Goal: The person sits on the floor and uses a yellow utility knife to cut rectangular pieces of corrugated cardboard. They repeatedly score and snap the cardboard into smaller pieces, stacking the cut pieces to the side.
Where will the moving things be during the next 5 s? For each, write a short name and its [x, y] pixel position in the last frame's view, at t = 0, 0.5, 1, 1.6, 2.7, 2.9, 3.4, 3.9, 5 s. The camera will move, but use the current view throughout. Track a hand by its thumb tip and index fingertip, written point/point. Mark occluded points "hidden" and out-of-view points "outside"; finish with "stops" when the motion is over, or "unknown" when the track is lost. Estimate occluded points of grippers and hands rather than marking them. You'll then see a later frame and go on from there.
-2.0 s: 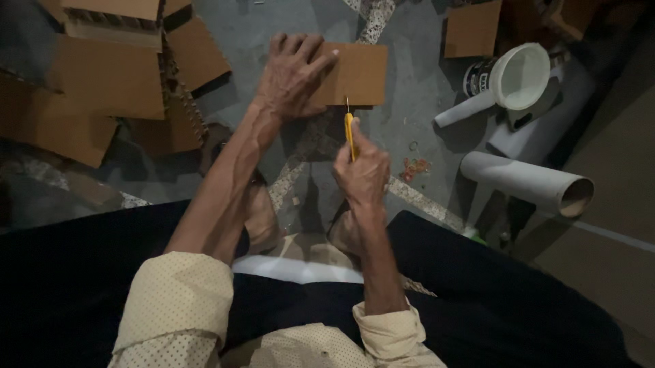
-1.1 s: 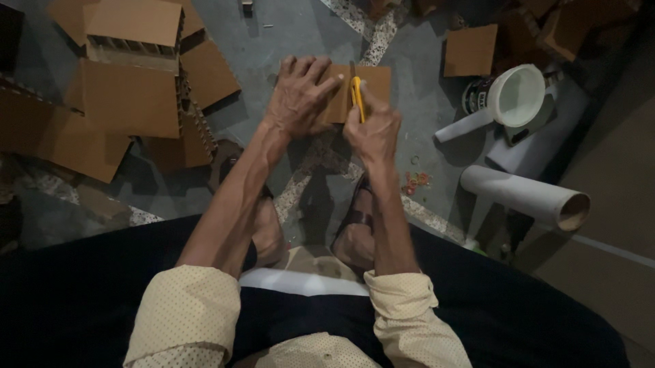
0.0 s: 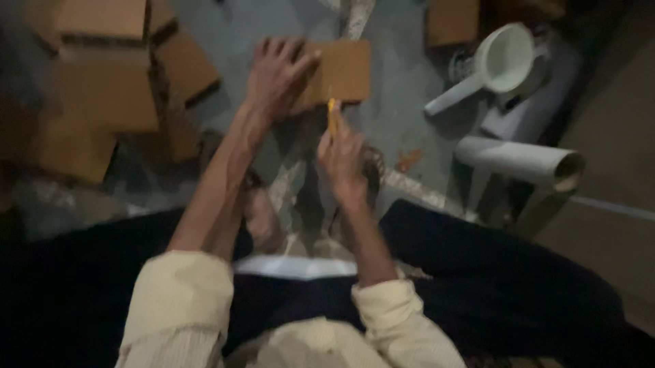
yellow utility knife: [333, 116] [408, 148] [372, 159] [355, 156] [344, 121] [350, 111] [362, 38] [323, 68] [337, 104]
brown cardboard rectangle: [320, 74] [341, 85] [333, 165] [311, 192] [93, 82] [77, 80] stops
left hand: [313, 91]/[315, 66] [326, 126]/[335, 51] [341, 137]/[334, 125] [317, 163]/[316, 144] [89, 79]/[51, 64] [107, 91]/[18, 90] [307, 115]/[296, 36] [300, 100]/[299, 36] [307, 119]/[312, 57]
right hand: [331, 140]/[337, 116] [388, 128]/[410, 121] [371, 137]/[353, 133] [325, 148]/[338, 137] [328, 139]/[347, 141] [342, 134]/[370, 132] [342, 50]/[351, 36] [324, 77]/[331, 54] [334, 114]/[346, 83]

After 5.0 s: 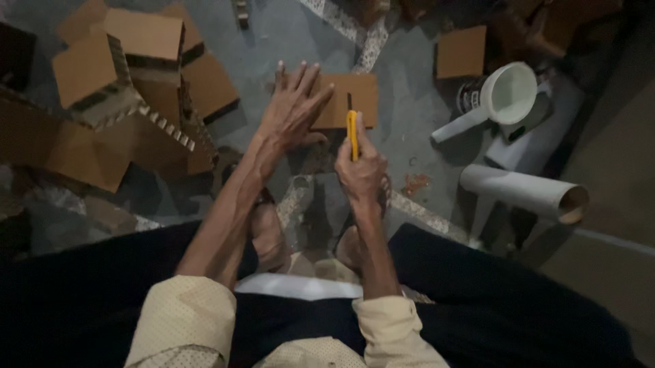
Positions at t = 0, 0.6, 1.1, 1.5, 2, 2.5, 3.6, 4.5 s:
yellow utility knife: [353, 133] [345, 114] [344, 106] [344, 97] [344, 140] [345, 161] [347, 102] [340, 159]
left hand: [320, 143]/[330, 86] [320, 135]/[327, 88] [323, 134]/[328, 87] [319, 126]/[328, 90] [322, 128]/[329, 92] [318, 138]/[327, 96] [320, 133]/[328, 93] [316, 110]/[328, 94]
right hand: [349, 142]/[363, 114] [343, 123]/[352, 95] [347, 118]/[349, 92] [347, 111]/[349, 84] [347, 152]/[350, 124] [348, 177]/[352, 152] [349, 113]/[351, 86] [337, 165]/[347, 143]

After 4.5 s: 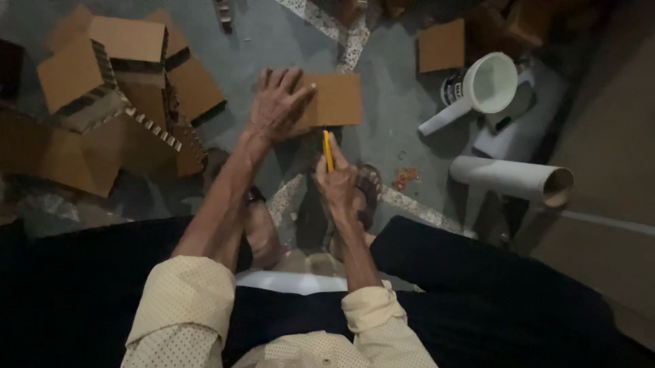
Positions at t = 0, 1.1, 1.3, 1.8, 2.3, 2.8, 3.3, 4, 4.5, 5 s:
yellow utility knife: [327, 149] [375, 155] [339, 158] [390, 126] [380, 66] [340, 125] [317, 112] [309, 95] [311, 160] [319, 120]
brown cardboard rectangle: [312, 99] [301, 159] [298, 168] [302, 166] [211, 116] [128, 136] [38, 158] stops
narrow honeycomb cardboard strip: hidden hidden hidden [364, 143] [335, 41] hidden hidden hidden hidden hidden
left hand: [301, 103]/[312, 86] [318, 143]/[307, 138] [306, 146]/[305, 141] [283, 165]/[279, 145] [169, 144]/[156, 106] [182, 120]/[116, 77] [280, 126]/[285, 69] [280, 122]/[285, 69] [284, 124]/[287, 67] [304, 134]/[309, 84]
right hand: [325, 156]/[334, 134] [346, 146]/[345, 140] [314, 157]/[324, 142] [389, 118]/[383, 130] [346, 56]/[352, 51] [328, 135]/[333, 123] [315, 119]/[326, 96] [314, 103]/[314, 94] [310, 170]/[317, 144] [317, 124]/[325, 97]

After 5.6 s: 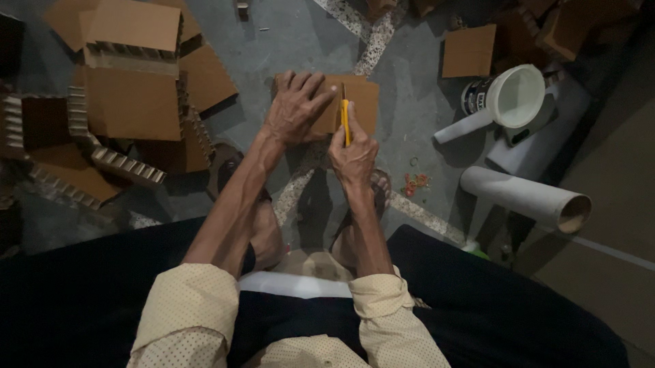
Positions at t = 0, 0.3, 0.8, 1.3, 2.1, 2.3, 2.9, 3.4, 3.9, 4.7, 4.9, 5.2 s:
yellow utility knife: [346, 121] [346, 119] [347, 118] [345, 110] [342, 154] [343, 163] [350, 116] [348, 107] [345, 151] [408, 170] [386, 179] [401, 173]
brown cardboard rectangle: [329, 108] [330, 108] [332, 107] [331, 108] [331, 108] [331, 111] [335, 106] [337, 106] [338, 106] [362, 138] [350, 163] [331, 182]
left hand: [324, 139]/[332, 90] [324, 137]/[333, 90] [324, 138]/[334, 89] [320, 133]/[334, 88] [326, 137]/[333, 92] [324, 138]/[332, 93] [319, 139]/[334, 92] [322, 136]/[335, 93] [321, 140]/[336, 95] [352, 171]/[354, 99] [358, 148]/[350, 133] [351, 153]/[338, 140]
right hand: [345, 130]/[355, 102] [345, 129]/[355, 100] [346, 128]/[354, 100] [345, 123]/[350, 94] [344, 168]/[350, 139] [341, 174]/[348, 147] [350, 125]/[359, 98] [348, 121]/[354, 94] [344, 165]/[349, 139] [403, 145]/[392, 150] [389, 153]/[373, 154] [375, 158]/[375, 159]

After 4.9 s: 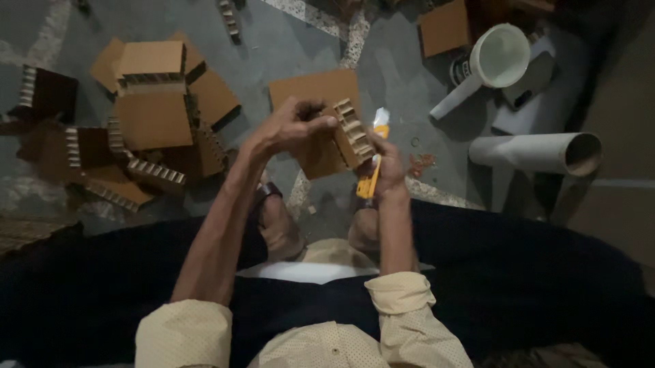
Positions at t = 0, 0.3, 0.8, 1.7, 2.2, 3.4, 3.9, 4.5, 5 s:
yellow utility knife: [375, 155] [379, 141] [410, 134] [343, 112] [320, 107] [335, 127] [330, 113] stops
brown cardboard rectangle: [333, 141] [312, 151] [319, 165] [92, 116] stops
left hand: [334, 124]/[329, 115] [325, 125]/[315, 119] [308, 155]/[304, 138] [267, 112]/[241, 74] [299, 131]/[295, 83] [304, 135]/[318, 97] [303, 136]/[318, 98] [301, 135]/[318, 98] [307, 141]/[316, 94]
right hand: [373, 131]/[358, 134] [351, 130]/[355, 133] [401, 110]/[393, 124] [336, 118]/[344, 103] [320, 112]/[323, 93] [334, 136]/[341, 110] [330, 120]/[333, 96] stops

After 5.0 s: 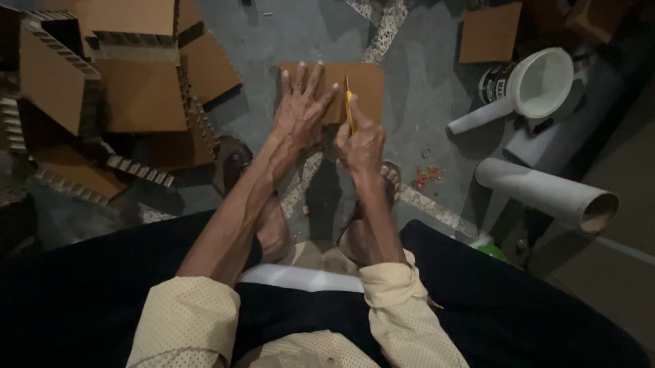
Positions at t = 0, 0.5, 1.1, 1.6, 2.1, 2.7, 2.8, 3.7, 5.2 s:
yellow utility knife: [349, 110] [349, 146] [354, 112] [349, 100] [345, 146] [397, 165] [408, 164] [355, 161] [395, 132]
brown cardboard rectangle: [332, 93] [331, 91] [331, 94] [332, 95] [330, 90] [351, 108] [354, 114] [314, 170] [48, 74]
brown cardboard rectangle: hidden hidden hidden hidden hidden [311, 135] [311, 135] [311, 135] [338, 97]
left hand: [315, 136]/[336, 84] [316, 134]/[336, 84] [318, 135]/[336, 87] [315, 136]/[337, 87] [319, 136]/[335, 85] [334, 149]/[349, 78] [340, 156]/[346, 78] [317, 183]/[323, 157] [301, 105]/[288, 94]
right hand: [348, 120]/[355, 93] [348, 163]/[350, 137] [351, 121]/[362, 93] [349, 111]/[354, 83] [343, 155]/[350, 132] [394, 141]/[391, 150] [409, 133]/[399, 139] [330, 158]/[341, 148] [381, 110]/[386, 114]

